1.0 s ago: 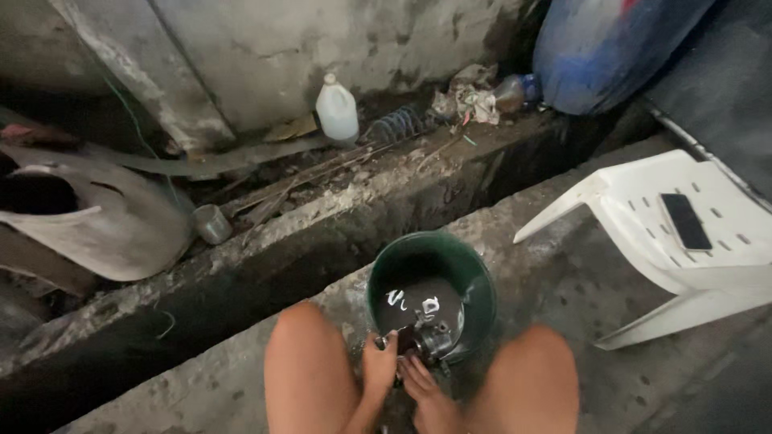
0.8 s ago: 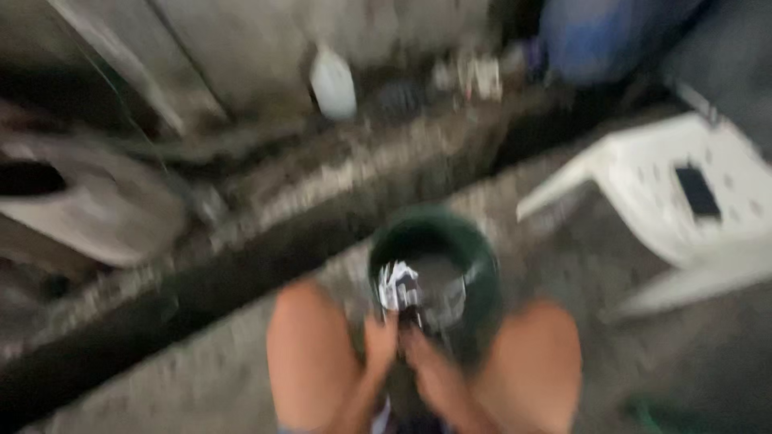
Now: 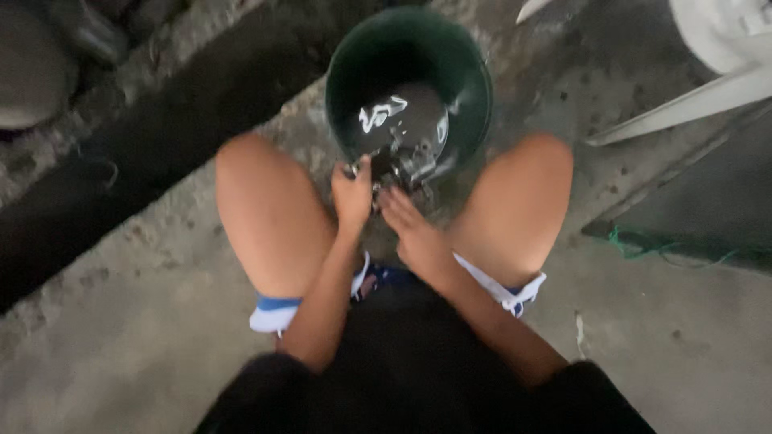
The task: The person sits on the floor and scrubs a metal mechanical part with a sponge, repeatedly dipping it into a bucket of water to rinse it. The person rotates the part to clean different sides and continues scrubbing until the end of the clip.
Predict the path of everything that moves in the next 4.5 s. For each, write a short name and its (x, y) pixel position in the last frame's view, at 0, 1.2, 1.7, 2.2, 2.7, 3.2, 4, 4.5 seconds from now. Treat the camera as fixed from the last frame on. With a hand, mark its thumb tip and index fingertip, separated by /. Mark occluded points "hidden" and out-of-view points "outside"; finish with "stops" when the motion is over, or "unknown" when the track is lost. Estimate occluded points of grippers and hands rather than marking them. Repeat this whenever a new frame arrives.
black and silver metal mechanical part: (392, 169) (393, 169) (392, 168) (394, 168) (390, 168) (394, 172) (403, 165) (408, 162)
left hand: (364, 155)/(357, 171) (365, 159)/(354, 171) (364, 156)/(353, 168) (364, 158)/(355, 172) (365, 157)/(359, 169) (366, 157)/(355, 168) (378, 154)/(366, 165) (383, 149)/(374, 159)
right hand: (405, 227)/(379, 198) (406, 231)/(380, 200) (405, 231)/(380, 201) (405, 229)/(381, 199) (405, 227)/(380, 199) (409, 230)/(381, 204) (420, 223)/(394, 203) (423, 225)/(397, 200)

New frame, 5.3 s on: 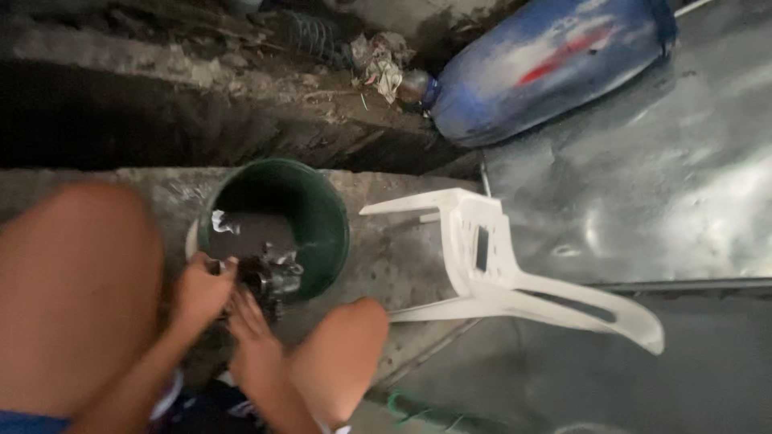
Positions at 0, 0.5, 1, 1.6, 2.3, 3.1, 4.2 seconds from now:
black and silver metal mechanical part: (259, 278) (262, 279) (278, 279) (282, 282) (288, 287) (284, 288) (279, 293)
left hand: (234, 261)/(213, 265) (238, 260)/(219, 262) (251, 259)/(232, 264) (259, 267)/(238, 276) (266, 272)/(245, 276) (262, 272)/(239, 277) (257, 279)/(228, 286)

